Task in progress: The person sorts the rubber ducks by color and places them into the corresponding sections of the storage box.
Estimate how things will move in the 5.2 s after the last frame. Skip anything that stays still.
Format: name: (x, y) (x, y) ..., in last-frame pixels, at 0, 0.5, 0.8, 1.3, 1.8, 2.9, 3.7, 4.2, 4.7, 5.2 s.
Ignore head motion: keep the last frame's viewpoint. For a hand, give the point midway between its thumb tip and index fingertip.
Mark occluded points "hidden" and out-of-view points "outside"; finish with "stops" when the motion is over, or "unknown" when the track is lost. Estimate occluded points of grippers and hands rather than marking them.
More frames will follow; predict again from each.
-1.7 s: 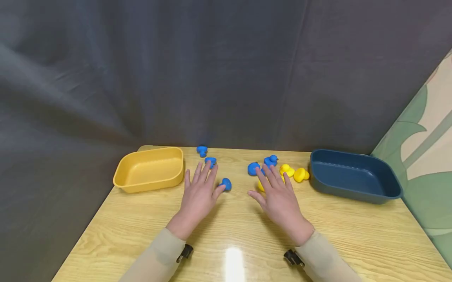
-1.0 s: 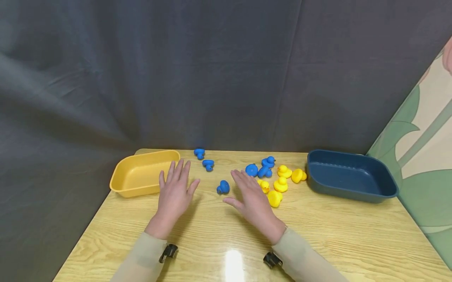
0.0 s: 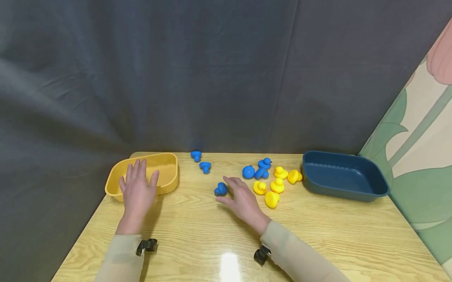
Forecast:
yellow plastic tray: (142, 175) (142, 175) (142, 175) (144, 176) (145, 176) (150, 175) stops
blue rubber duck: (221, 189) (221, 189) (221, 189) (220, 189) (223, 189) (223, 188) (210, 174) (190, 174) (182, 171) (157, 183)
left hand: (156, 166) (138, 169) (126, 171) (116, 176) (117, 178) (122, 176) stops
right hand: (225, 187) (223, 188) (222, 189) (224, 188) (227, 186) (225, 187) (213, 174) (195, 174) (187, 171) (187, 170)

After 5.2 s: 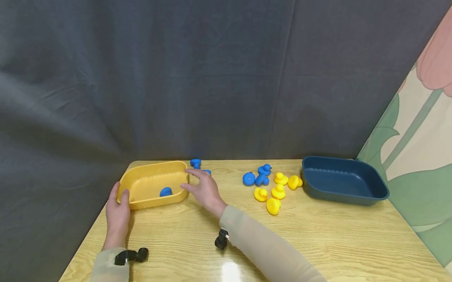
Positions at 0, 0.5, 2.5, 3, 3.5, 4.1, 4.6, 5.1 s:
blue rubber duck: (207, 172) (207, 172) (206, 174) (204, 171) (194, 168) (183, 175) (172, 187) (172, 187)
right hand: (188, 177) (201, 171) (209, 173) (207, 171) (197, 168) (185, 176) (180, 181) (189, 170)

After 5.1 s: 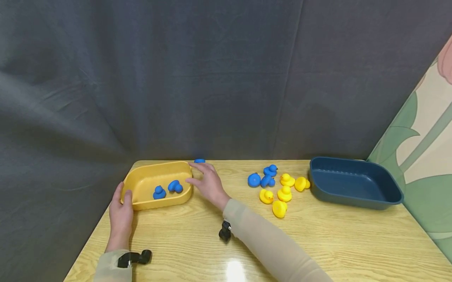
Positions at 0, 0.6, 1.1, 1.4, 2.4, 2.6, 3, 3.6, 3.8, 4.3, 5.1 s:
yellow plastic tray: hidden hidden hidden (158, 185) (158, 185) (158, 185) (158, 185) (158, 185) (158, 185) (165, 185) (196, 179)
blue rubber duck: (200, 161) (200, 161) (200, 161) (200, 161) (198, 165) (197, 166) (197, 170) (197, 170) (200, 169) (208, 164) (225, 163)
right hand: (193, 171) (206, 163) (208, 165) (207, 165) (204, 166) (203, 168) (202, 172) (202, 172) (205, 170) (214, 164) (233, 162)

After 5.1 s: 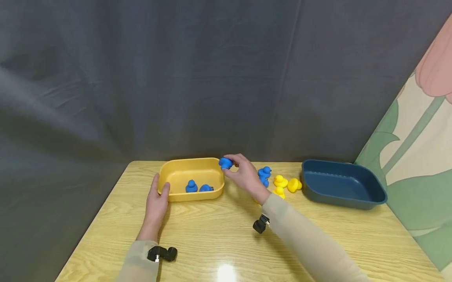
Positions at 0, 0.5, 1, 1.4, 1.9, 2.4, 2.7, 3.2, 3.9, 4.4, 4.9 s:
blue rubber duck: (225, 163) (220, 170) (217, 173) (206, 174) stops
blue rubber duck: (249, 180) (249, 180) (249, 180) (249, 180) (249, 180) (249, 180) (249, 180) (249, 180) (249, 181) (247, 177) (240, 172)
right hand: (228, 163) (225, 171) (222, 174) (229, 168) (247, 165) (253, 170) (252, 174) (252, 176) (253, 176) (252, 174) (245, 169)

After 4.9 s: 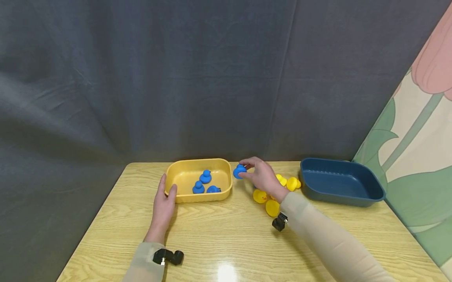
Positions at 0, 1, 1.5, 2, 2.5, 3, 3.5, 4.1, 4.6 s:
blue rubber duck: (239, 172) (224, 172) (218, 177) stops
right hand: (244, 169) (228, 170) (234, 166) (252, 164) (265, 167) (265, 176) stops

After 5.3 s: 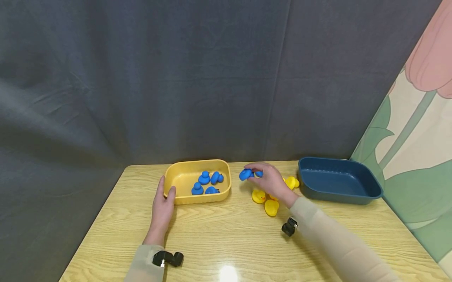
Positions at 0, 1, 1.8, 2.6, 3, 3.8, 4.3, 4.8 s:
blue rubber duck: (246, 174) (216, 176) (195, 177) (180, 188) stops
right hand: (251, 174) (220, 176) (200, 175) (219, 168) (238, 163) (261, 162) (267, 164) (268, 167)

